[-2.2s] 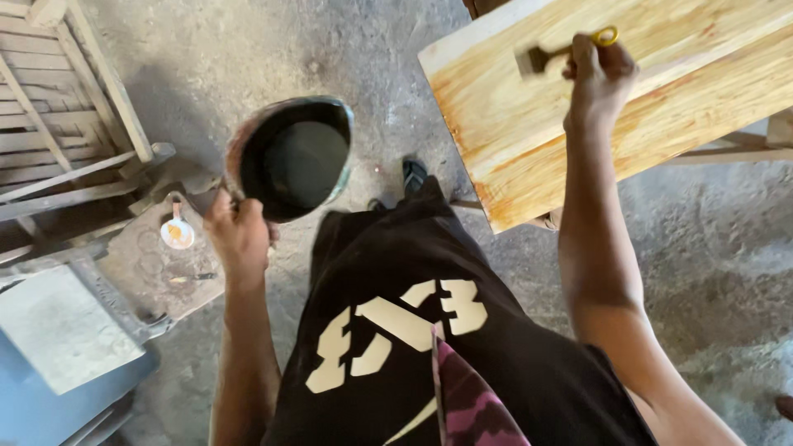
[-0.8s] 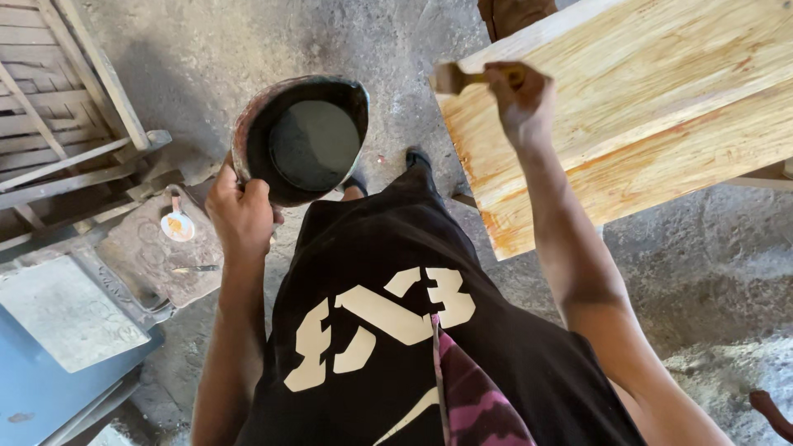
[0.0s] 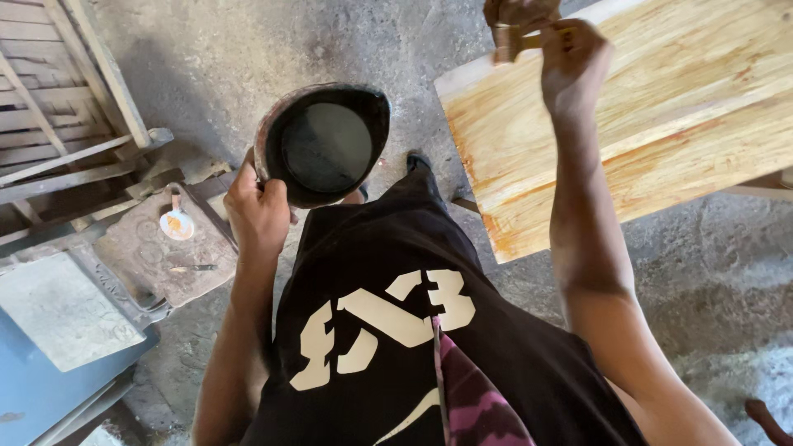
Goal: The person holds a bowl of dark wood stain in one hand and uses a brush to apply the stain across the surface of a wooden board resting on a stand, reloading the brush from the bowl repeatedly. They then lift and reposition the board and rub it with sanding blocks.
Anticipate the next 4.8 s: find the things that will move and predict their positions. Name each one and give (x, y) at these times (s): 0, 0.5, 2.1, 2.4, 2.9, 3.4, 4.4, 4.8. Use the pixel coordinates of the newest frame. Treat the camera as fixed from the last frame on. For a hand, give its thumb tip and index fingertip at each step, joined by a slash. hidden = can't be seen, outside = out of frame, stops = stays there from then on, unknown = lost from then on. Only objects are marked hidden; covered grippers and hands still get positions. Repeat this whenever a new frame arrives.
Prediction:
metal stain can with yellow-green label: (322, 144) (332, 145) (347, 211) (369, 246) (421, 314) (484, 290) (663, 233) (637, 213)
yellow-handled paintbrush: (527, 42) hidden hidden (444, 246) (526, 251) (608, 257) outside outside
left hand: (271, 182)/(268, 141) (280, 175)/(281, 139) (301, 253)/(286, 219) (333, 282)/(305, 253) (415, 331)/(388, 305) (434, 319)/(416, 288) (634, 306)/(613, 262) (602, 285)/(583, 238)

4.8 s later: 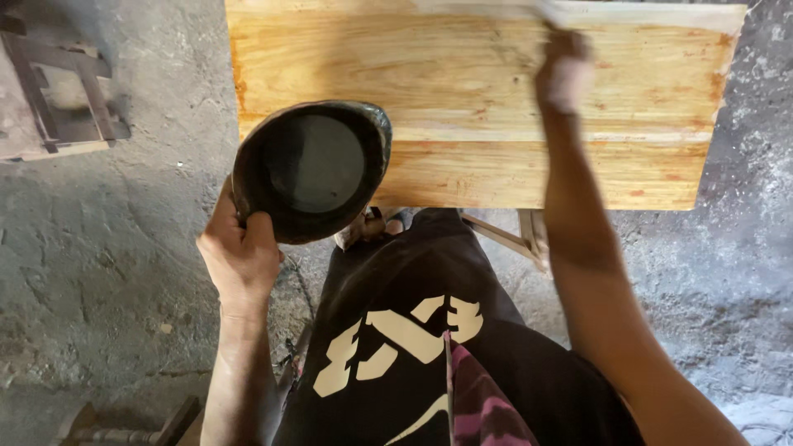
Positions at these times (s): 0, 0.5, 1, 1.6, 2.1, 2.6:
metal stain can with yellow-green label: (312, 170) (332, 202) (367, 194) (403, 172) (458, 163) (486, 164)
yellow-handled paintbrush: (553, 26) (393, 18) (561, 21) (533, 22) (566, 34) (709, 32)
left hand: (249, 216)/(251, 169) (284, 256)/(283, 218) (321, 250)/(311, 207) (351, 221)/(346, 173) (405, 197)/(404, 148) (432, 194)/(434, 147)
right hand: (547, 28)/(543, 11) (377, 34)/(376, 33) (528, 24)/(529, 10) (515, 26)/(514, 17) (567, 41)/(565, 19) (716, 6)/(689, 13)

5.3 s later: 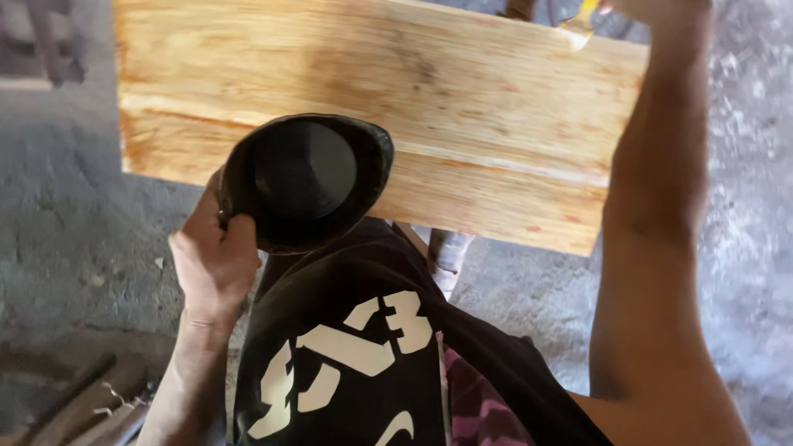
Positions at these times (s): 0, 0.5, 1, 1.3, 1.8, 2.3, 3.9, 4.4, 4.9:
metal stain can with yellow-green label: (306, 182) (234, 196) (260, 175) (298, 163) (314, 157) (316, 137) (104, 196) (147, 190) (252, 186)
yellow-handled paintbrush: hidden hidden outside (446, 118) (470, 113) (490, 109) hidden hidden (482, 4)
left hand: (225, 217)/(229, 157) (168, 247)/(151, 193) (188, 216)/(173, 167) (240, 189)/(215, 140) (302, 177)/(270, 123) (250, 160)/(229, 117) (41, 251)/(26, 209) (78, 242)/(70, 196) (177, 222)/(178, 177)

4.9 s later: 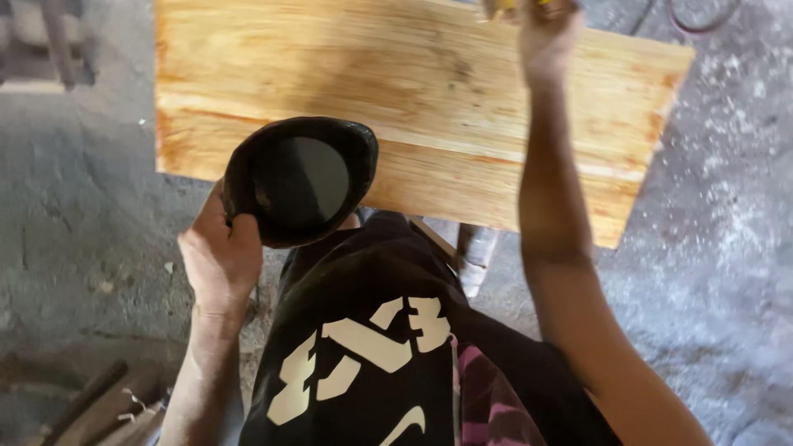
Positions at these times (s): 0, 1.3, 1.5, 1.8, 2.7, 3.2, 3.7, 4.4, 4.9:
metal stain can with yellow-green label: (300, 181) (387, 200) (360, 210) (282, 240) outside outside outside outside outside
yellow-handled paintbrush: (512, 6) (666, 148) (597, 153) (503, 188) (313, 161) outside outside outside outside
left hand: (231, 215)/(231, 172) (313, 226)/(320, 187) (289, 241)/(295, 204) (221, 278)/(224, 242) outside/(2, 367) outside outside outside outside
right hand: outside (658, 139)/(652, 131) (601, 158)/(601, 151) (513, 191)/(514, 181) (345, 159)/(341, 151) (175, 5)/outside outside outside outside

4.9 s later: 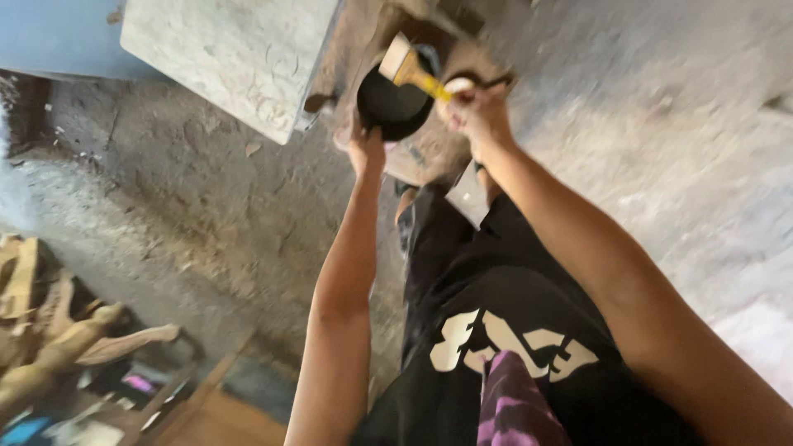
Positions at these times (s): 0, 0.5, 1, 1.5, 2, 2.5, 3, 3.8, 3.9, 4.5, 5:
stained wooden board with pale stripe: outside outside outside outside outside (781, 374) outside outside outside outside outside
left hand: (377, 119)/(351, 88) (373, 118)/(352, 98) (432, 152)/(432, 147) (591, 343)/(604, 336) (722, 391)/(716, 369) outside outside outside outside outside outside
right hand: (440, 89)/(440, 89) (430, 87)/(441, 89) (517, 242)/(517, 238) (539, 414)/(537, 401) outside outside outside outside outside outside outside

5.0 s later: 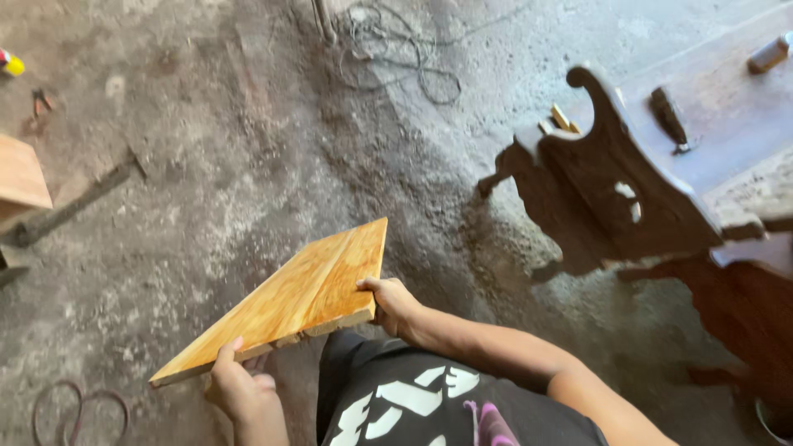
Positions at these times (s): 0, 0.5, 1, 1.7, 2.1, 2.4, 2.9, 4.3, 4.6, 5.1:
stained wooden board with pale stripe: (304, 291) (240, 151) (214, 41) outside outside outside outside outside outside outside
left hand: (236, 338)/(236, 333) (179, 172)/(183, 176) (153, 52)/(156, 61) outside outside outside outside outside outside outside
right hand: (359, 281)/(353, 286) (307, 167)/(302, 176) (270, 72)/(265, 82) (261, 10)/(257, 17) outside outside outside outside outside outside

